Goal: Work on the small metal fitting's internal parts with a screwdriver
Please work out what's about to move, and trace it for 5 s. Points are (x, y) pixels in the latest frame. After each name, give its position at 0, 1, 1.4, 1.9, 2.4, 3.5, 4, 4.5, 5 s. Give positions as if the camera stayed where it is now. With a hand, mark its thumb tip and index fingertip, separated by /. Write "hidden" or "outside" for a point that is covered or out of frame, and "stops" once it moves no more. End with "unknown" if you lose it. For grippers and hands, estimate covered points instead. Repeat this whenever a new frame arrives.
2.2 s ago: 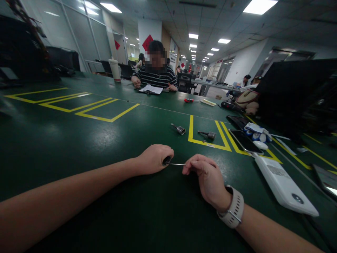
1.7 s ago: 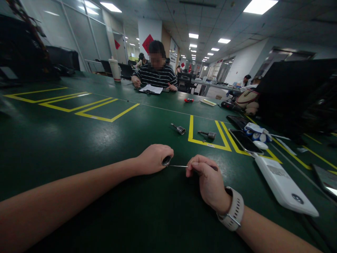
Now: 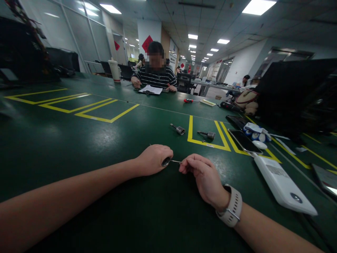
cylindrical metal socket fitting: (166, 162) (165, 161) (165, 160) (166, 160) (166, 163) (167, 151) stops
purple-handled screwdriver: (182, 163) (197, 167) (196, 168) (188, 168) (180, 164) (204, 162) (199, 165) (200, 166) (201, 167)
left hand: (166, 160)/(167, 163) (167, 161)/(167, 163) (167, 161)/(167, 162) (167, 160)/(168, 161) (168, 162)/(168, 165) (170, 154)/(170, 150) (170, 153)/(170, 145) stops
right hand: (188, 159)/(183, 166) (189, 162)/(187, 172) (191, 162)/(188, 172) (184, 163)/(178, 170) (186, 158)/(182, 167) (201, 150)/(201, 164) (196, 152)/(196, 169) (195, 154)/(196, 171) (192, 155)/(194, 173)

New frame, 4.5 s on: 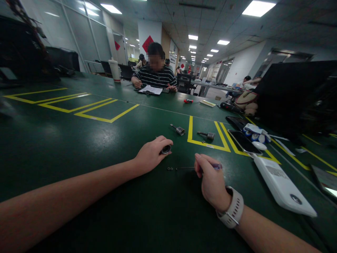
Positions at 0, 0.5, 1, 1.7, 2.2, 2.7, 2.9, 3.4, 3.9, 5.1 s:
purple-handled screwdriver: (200, 167) (201, 168) (203, 167) (201, 169) (189, 169) (185, 173) (185, 173) (188, 167) (185, 172) (183, 175)
right hand: (195, 155)/(196, 172) (192, 156)/(194, 174) (197, 154)/(200, 171) (190, 157)/(195, 175) (182, 170)/(181, 174) (179, 172)/(177, 175) (179, 173)/(177, 176) (181, 167)/(180, 171) (178, 173)/(175, 175) (177, 174)/(175, 177)

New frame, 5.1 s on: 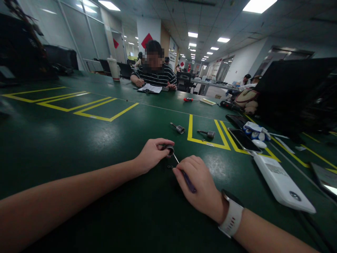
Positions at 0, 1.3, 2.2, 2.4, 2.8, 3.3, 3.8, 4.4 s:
cylindrical metal socket fitting: (168, 151) (169, 144) (170, 149) (171, 150) (171, 151) (171, 151) (168, 142) (170, 145)
purple-handled screwdriver: (183, 173) (194, 163) (185, 171) (185, 172) (183, 174) (188, 170) (192, 167) (196, 168)
left hand: (172, 152)/(175, 144) (171, 148)/(172, 136) (172, 152)/(176, 142) (173, 152)/(177, 142) (173, 151)/(177, 144) (173, 151)/(176, 144) (171, 146)/(168, 134) (172, 150)/(174, 138)
right hand: (177, 172)/(175, 175) (187, 154)/(182, 168) (179, 170)/(170, 165) (178, 170)/(171, 164) (177, 170)/(169, 164) (181, 167)/(171, 164) (185, 157)/(179, 168) (191, 157)/(183, 170)

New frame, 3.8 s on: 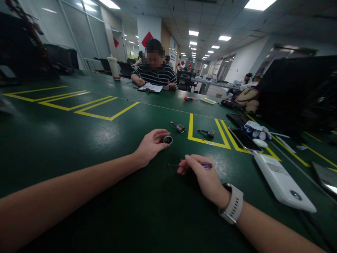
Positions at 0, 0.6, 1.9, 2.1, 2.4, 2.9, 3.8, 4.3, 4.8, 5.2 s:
cylindrical metal socket fitting: (167, 141) (169, 144) (171, 147) (172, 147) (172, 149) (172, 149) (170, 144) (166, 137) (169, 142) (174, 148)
purple-handled screwdriver: (192, 165) (196, 167) (194, 158) (192, 161) (190, 164) (188, 166) (196, 165) (191, 164) (188, 173) (188, 175)
left hand: (170, 145)/(168, 132) (172, 148)/(173, 137) (173, 152)/(176, 139) (174, 150)/(176, 139) (174, 149)/(177, 142) (174, 149)/(177, 141) (173, 146)/(174, 137) (166, 138)/(167, 131) (170, 145)/(170, 136) (174, 152)/(176, 141)
right hand: (184, 155)/(179, 167) (191, 155)/(183, 168) (188, 154)/(180, 155) (185, 158)/(177, 156) (183, 161)/(174, 157) (182, 164)/(172, 158) (188, 158)/(179, 163) (184, 155)/(178, 163) (181, 166)/(179, 178) (182, 169)/(177, 175)

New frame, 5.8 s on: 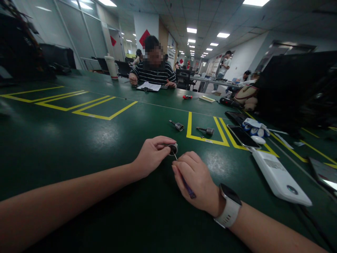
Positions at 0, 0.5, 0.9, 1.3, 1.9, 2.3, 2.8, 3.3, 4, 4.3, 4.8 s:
cylindrical metal socket fitting: (173, 149) (173, 150) (173, 150) (173, 150) (171, 152) (169, 163) (170, 171) (170, 172) (170, 173) (169, 171) (168, 168)
purple-handled screwdriver: (183, 178) (183, 178) (183, 178) (184, 178) (197, 170) (203, 173) (192, 196) (200, 188) (198, 184) (196, 170) (198, 172)
left hand: (173, 149)/(177, 144) (171, 149)/(180, 144) (171, 150)/(180, 145) (171, 150)/(180, 146) (176, 161)/(179, 149) (179, 169)/(172, 161) (171, 170)/(173, 171) (171, 172)/(172, 174) (171, 171)/(171, 173) (170, 170)/(172, 173) (169, 169)/(170, 171)
right hand: (174, 169)/(172, 177) (174, 169)/(172, 174) (175, 169)/(173, 176) (177, 170)/(174, 177) (187, 163)/(185, 173) (195, 167)/(189, 171) (184, 194)/(179, 195) (188, 185)/(184, 190) (187, 179)/(184, 186) (190, 166)/(188, 171) (191, 167)/(191, 174)

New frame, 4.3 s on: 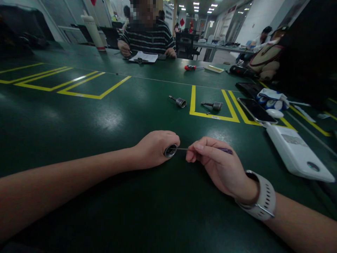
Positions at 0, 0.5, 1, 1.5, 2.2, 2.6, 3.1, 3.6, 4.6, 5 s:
cylindrical metal socket fitting: (170, 150) (169, 148) (170, 144) (171, 149) (169, 149) (170, 148) (171, 147) (172, 147) (169, 138) (167, 126)
purple-handled screwdriver: (203, 150) (205, 151) (200, 155) (204, 153) (201, 150) (207, 153) (206, 154) (204, 158) (215, 144) (193, 148)
left hand: (172, 150)/(173, 153) (170, 148)/(171, 151) (172, 146)/(172, 147) (172, 146)/(172, 149) (172, 148)/(171, 151) (171, 148)/(172, 151) (173, 147)/(174, 148) (174, 147)/(174, 148) (175, 140)/(172, 139) (173, 129)/(172, 123)
right hand: (195, 145)/(193, 151) (196, 146)/(196, 154) (187, 156)/(182, 158) (191, 151)/(187, 157) (192, 146)/(189, 152) (199, 146)/(201, 156) (194, 150)/(193, 158) (191, 155)/(187, 161) (208, 135)/(205, 143) (186, 150)/(182, 142)

